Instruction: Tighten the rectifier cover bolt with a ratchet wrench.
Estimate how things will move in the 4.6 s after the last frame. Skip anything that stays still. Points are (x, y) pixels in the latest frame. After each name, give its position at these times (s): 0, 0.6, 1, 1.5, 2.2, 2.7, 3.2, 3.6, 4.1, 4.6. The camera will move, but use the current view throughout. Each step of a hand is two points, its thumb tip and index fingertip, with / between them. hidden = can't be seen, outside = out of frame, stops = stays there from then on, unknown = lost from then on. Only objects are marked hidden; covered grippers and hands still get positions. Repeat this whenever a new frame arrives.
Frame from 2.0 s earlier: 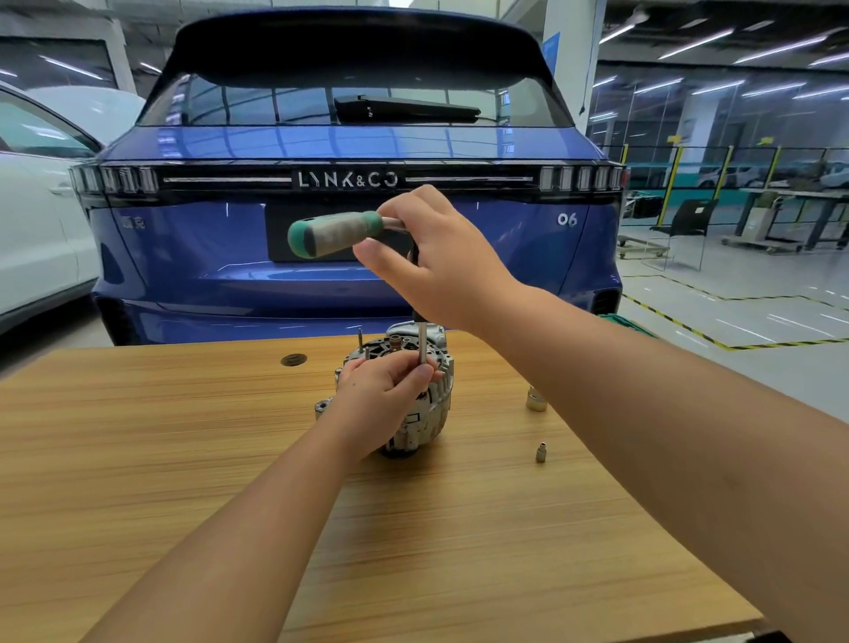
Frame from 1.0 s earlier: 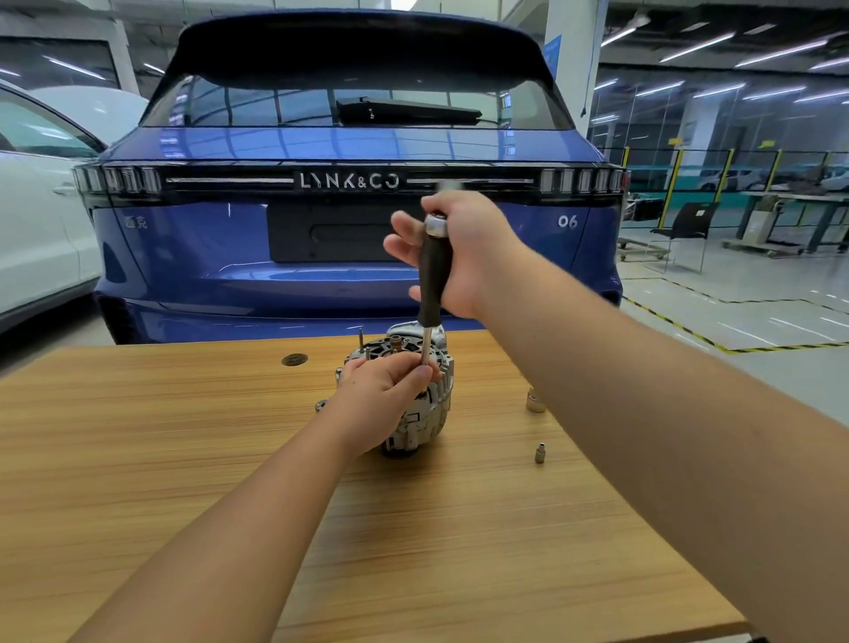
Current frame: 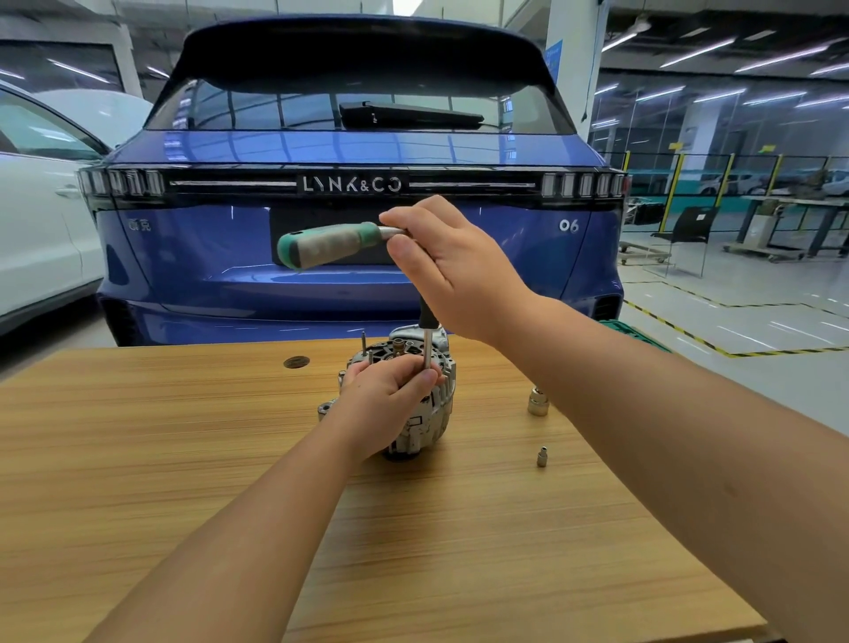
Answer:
green-handled ratchet wrench with black extension driver: (377, 235) (517, 229) (381, 232) (366, 236) (497, 218) (373, 238) (362, 219) (504, 223) (390, 235) (390, 236)
right hand: (396, 234)/(383, 221) (439, 206)/(435, 208) (395, 241)/(389, 231) (388, 232)/(371, 199) (421, 205)/(408, 208) (384, 239)/(379, 222) (383, 219)/(410, 253) (429, 208)/(423, 215) (389, 243)/(387, 227) (392, 241)/(386, 225)

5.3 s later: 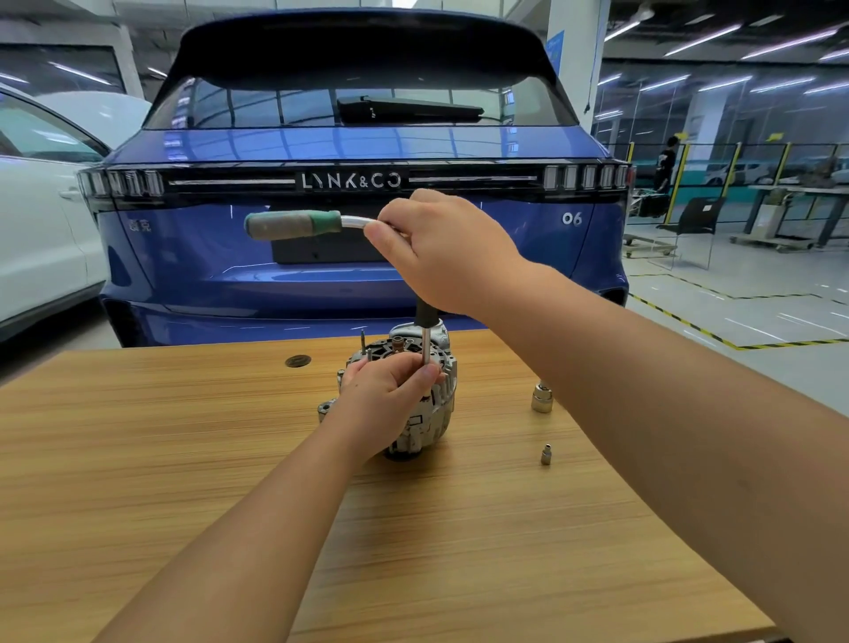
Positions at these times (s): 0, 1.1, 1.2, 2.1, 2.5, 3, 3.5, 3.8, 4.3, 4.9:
green-handled ratchet wrench with black extension driver: (350, 221) (401, 227) (391, 227) (501, 223) (384, 235) (351, 234) (400, 207) (490, 224) (375, 235) (403, 209)
left hand: (428, 358)/(443, 378) (429, 356)/(447, 376) (429, 356)/(450, 367) (425, 356)/(450, 364) (428, 359)/(444, 377) (428, 359)/(443, 377) (432, 365)/(445, 382) (425, 358)/(452, 362) (423, 359)/(445, 380) (425, 362)/(444, 380)
right hand: (372, 219)/(392, 254) (395, 235)/(401, 215) (393, 236)/(398, 209) (435, 199)/(417, 189) (379, 237)/(383, 234) (376, 235)/(367, 227) (405, 225)/(399, 232) (424, 200)/(413, 202) (394, 235)/(383, 207) (409, 216)/(403, 233)

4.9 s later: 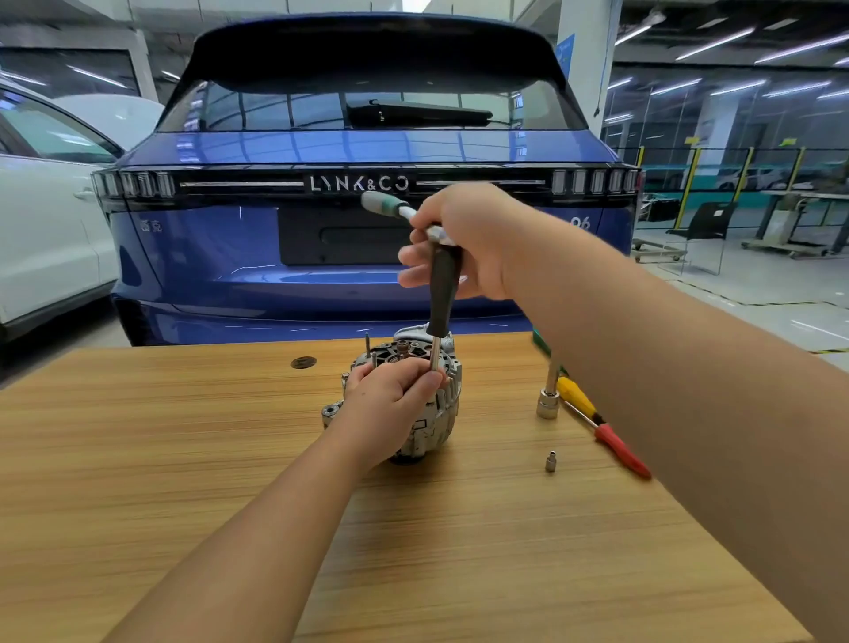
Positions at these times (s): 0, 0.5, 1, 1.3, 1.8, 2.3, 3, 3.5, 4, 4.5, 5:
green-handled ratchet wrench with black extension driver: (409, 213) (419, 252) (407, 242) (365, 236) (417, 211) (445, 232) (394, 251) (323, 265) (336, 247) (343, 222) (493, 227)
right hand: (415, 220)/(409, 237) (411, 241)/(391, 237) (414, 248)/(384, 228) (395, 235)/(374, 235) (417, 218)/(400, 219) (420, 229)/(412, 227) (355, 233)/(406, 255) (343, 247)/(357, 273) (353, 229)/(382, 259) (365, 209)/(409, 237) (443, 191)/(402, 226)

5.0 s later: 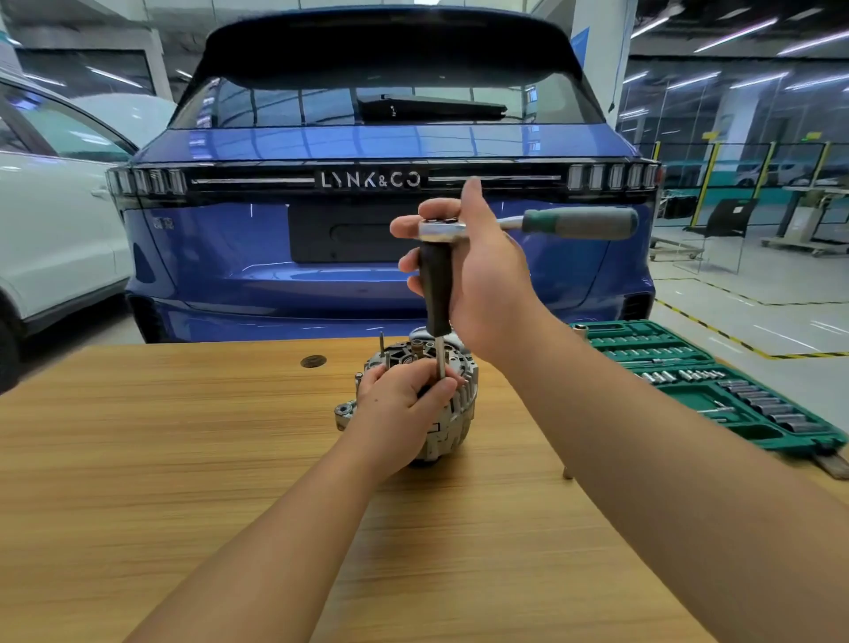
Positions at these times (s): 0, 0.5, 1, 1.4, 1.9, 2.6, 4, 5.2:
green-handled ratchet wrench with black extension driver: (515, 223) (458, 226) (447, 226) (521, 218) (458, 248) (504, 235) (448, 209) (513, 209)
right hand: (461, 185)/(418, 222) (450, 219)/(440, 237) (437, 220)/(448, 235) (456, 218)/(450, 195) (449, 222)/(425, 204) (426, 247)/(435, 204) (446, 226)/(450, 242) (435, 259)/(444, 216)

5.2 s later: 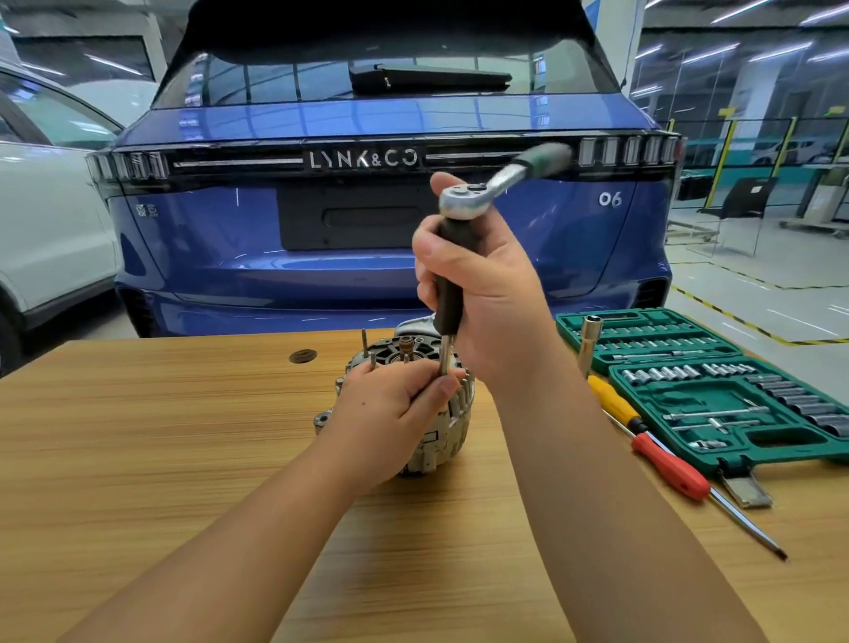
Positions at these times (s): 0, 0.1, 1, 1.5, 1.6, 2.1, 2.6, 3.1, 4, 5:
green-handled ratchet wrench with black extension driver: (511, 175) (561, 205) (517, 223) (371, 193) (500, 186) (432, 250) (562, 194) (440, 245) (457, 249) (406, 248)
right hand: (415, 240)/(426, 187) (420, 241)/(439, 182) (405, 231)/(422, 166) (435, 198)/(439, 201) (442, 203)/(450, 227) (441, 234)/(411, 165) (417, 221)/(429, 175) (449, 217)/(421, 169) (443, 229)/(402, 179) (426, 212)/(414, 203)

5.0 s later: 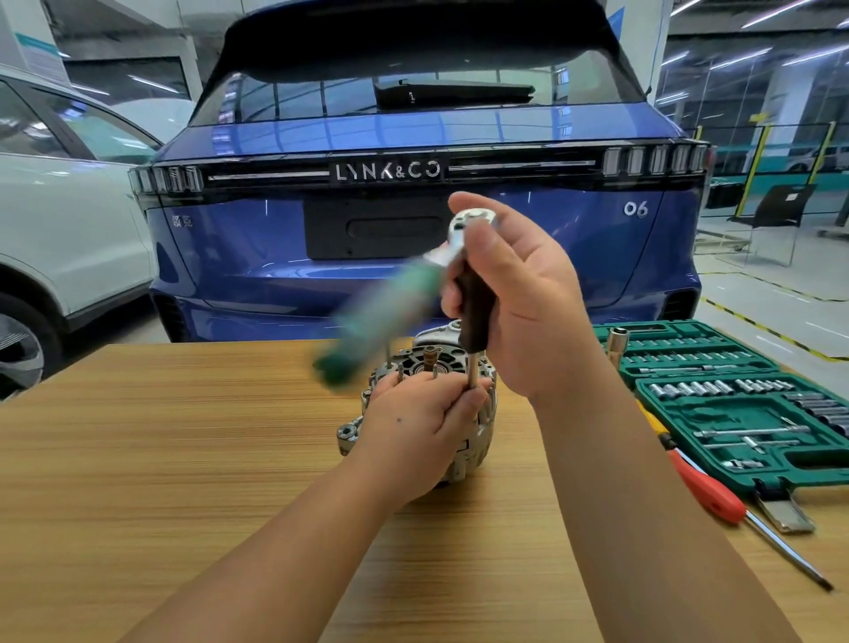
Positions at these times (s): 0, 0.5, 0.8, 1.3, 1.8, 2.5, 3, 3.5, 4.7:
green-handled ratchet wrench with black extension driver: (435, 261) (486, 244) (474, 245) (462, 255) (429, 194) (524, 250) (504, 249) (405, 219) (592, 203)
right hand: (455, 226)/(443, 217) (460, 245)/(454, 176) (480, 214)/(456, 197) (432, 248)/(446, 175) (458, 218)/(461, 240) (497, 193)/(462, 181) (440, 240)/(456, 175) (463, 213)/(461, 227) (448, 245)/(457, 192)

